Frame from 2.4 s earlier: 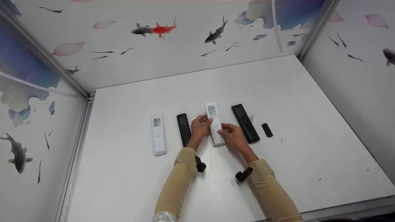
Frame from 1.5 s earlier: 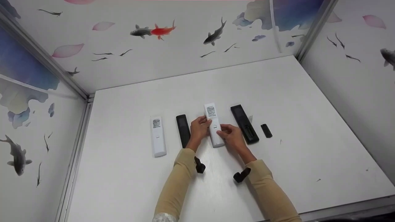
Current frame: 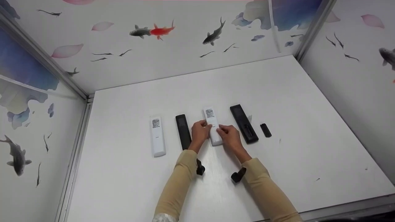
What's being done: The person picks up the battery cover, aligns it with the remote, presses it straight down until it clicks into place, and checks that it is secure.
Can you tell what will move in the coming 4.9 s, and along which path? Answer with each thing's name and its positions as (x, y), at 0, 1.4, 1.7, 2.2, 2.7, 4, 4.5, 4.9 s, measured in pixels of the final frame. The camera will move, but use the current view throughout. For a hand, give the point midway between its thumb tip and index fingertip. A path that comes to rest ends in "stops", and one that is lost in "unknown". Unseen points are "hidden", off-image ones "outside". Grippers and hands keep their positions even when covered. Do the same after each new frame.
black battery cover: (265, 130) (265, 130) (265, 128) (265, 128) (265, 128) (266, 129) (262, 124) (256, 124)
left hand: (212, 123) (235, 118) (237, 117) (243, 119) (245, 119) (245, 115) stops
right hand: (221, 128) (263, 127) (267, 126) (266, 127) (266, 127) (269, 124) (266, 118) (260, 119)

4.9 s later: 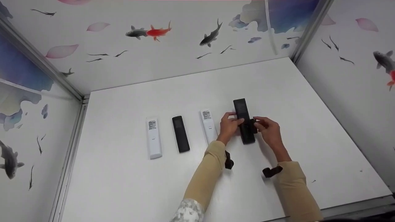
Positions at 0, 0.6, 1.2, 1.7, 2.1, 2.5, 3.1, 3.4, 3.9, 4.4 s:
black battery cover: (252, 126) (248, 128) (247, 129) (246, 131) stops
left hand: (243, 117) (243, 117) (243, 117) (243, 117) (242, 117) (243, 118) (242, 119) (241, 121) (240, 124) (240, 125)

